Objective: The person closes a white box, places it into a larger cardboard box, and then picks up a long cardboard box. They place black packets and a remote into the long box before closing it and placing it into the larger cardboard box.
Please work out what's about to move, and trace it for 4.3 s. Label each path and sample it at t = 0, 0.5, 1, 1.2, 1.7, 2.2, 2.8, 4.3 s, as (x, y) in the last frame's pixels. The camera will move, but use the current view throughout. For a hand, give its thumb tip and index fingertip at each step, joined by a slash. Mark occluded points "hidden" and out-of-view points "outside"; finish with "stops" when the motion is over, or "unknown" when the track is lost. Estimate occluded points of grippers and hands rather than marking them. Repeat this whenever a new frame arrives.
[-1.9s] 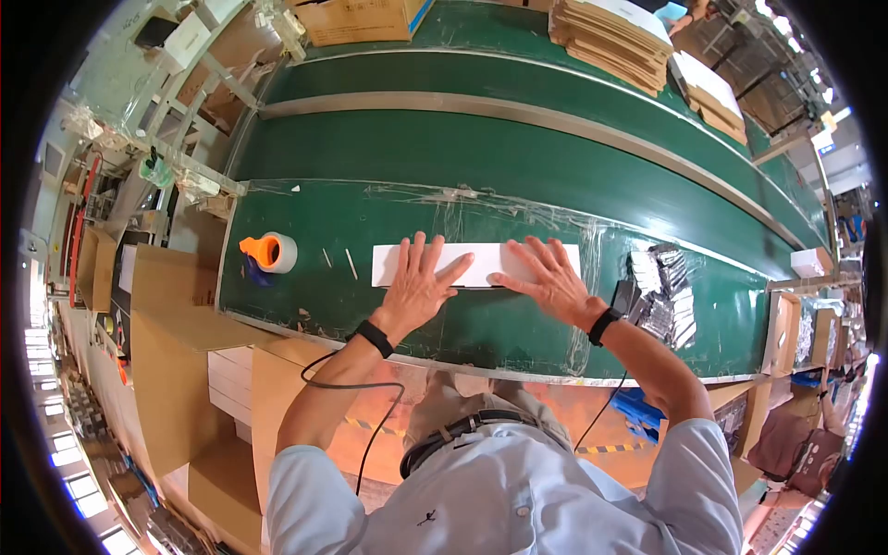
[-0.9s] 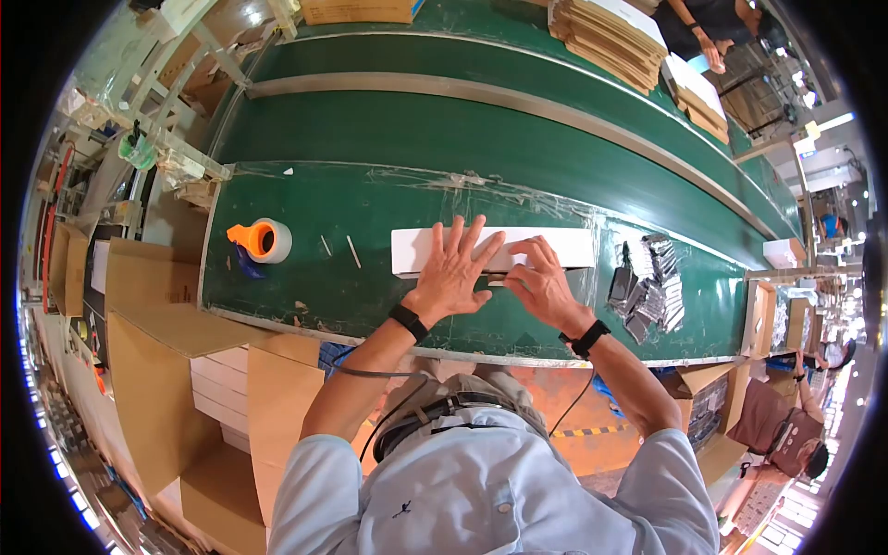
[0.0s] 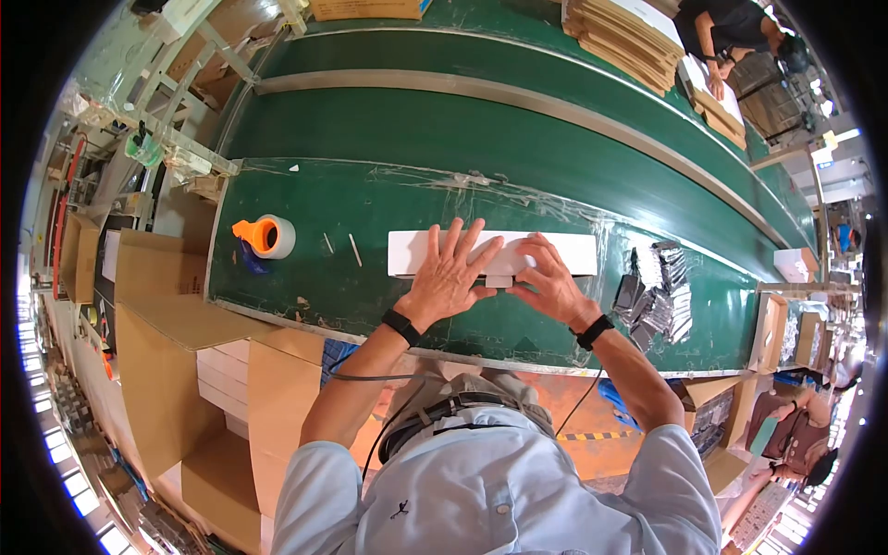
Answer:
white cardboard box: (493, 255) (494, 255) (498, 251) (490, 244) (428, 310) (161, 451) (213, 462) hidden
left hand: (492, 293)/(501, 238) (495, 288)/(503, 239) (476, 274)/(496, 223) (465, 269)/(473, 210) (414, 379)/(388, 312) (224, 501)/(181, 476) (219, 470)/(217, 474) (224, 396)/(215, 384)
right hand: (514, 292)/(520, 279) (516, 288)/(522, 274) (515, 277)/(523, 245) (539, 320)/(558, 291) (485, 329)/(478, 303) (280, 447)/(268, 372) (279, 438)/(274, 422) (377, 442)/(378, 422)

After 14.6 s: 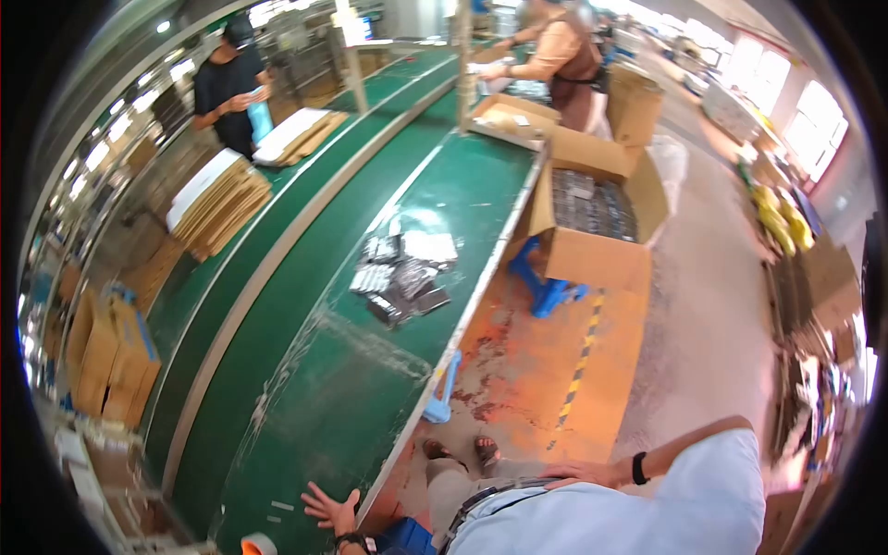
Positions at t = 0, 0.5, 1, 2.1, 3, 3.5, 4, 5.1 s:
left hand: (359, 497)/(308, 486) (359, 495)/(309, 489) (343, 468)/(314, 460) (427, 434)/(430, 431) (506, 416)/(510, 418) unknown
right hand: (570, 500)/(546, 489) (543, 502)/(519, 481) (517, 508)/(496, 483) (560, 461)/(542, 428) (607, 426)/(595, 397) unknown

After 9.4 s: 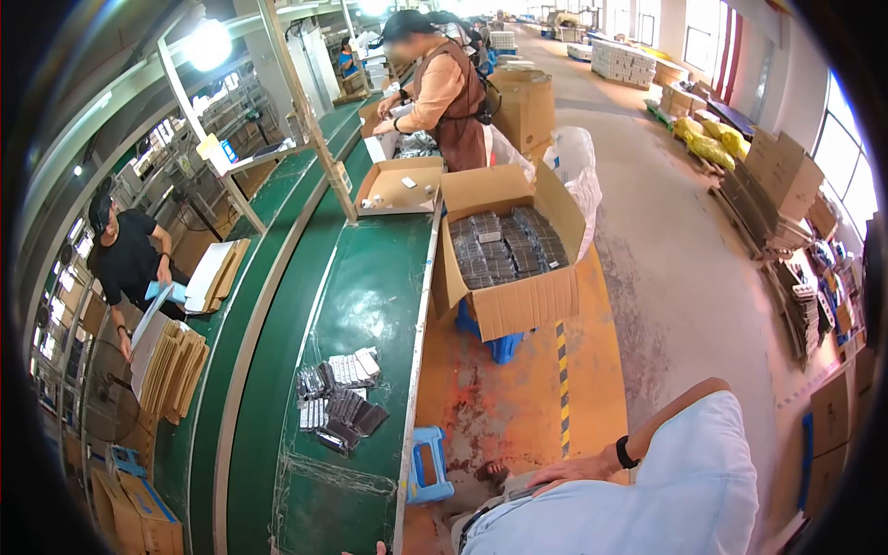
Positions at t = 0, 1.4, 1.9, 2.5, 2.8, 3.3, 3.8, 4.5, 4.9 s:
small bunch of black packets: (333, 437) (333, 437) (333, 437) (333, 437) (332, 440) (338, 453) (337, 438) (315, 478) (308, 500)
right hand: (562, 500)/(534, 496) (564, 496)/(537, 494) (557, 495)/(528, 494) (429, 431)/(411, 418) (334, 449)/(336, 432) (334, 459)/(335, 449) (337, 450)/(337, 440) (310, 492)/(308, 484) (300, 515)/(293, 501)

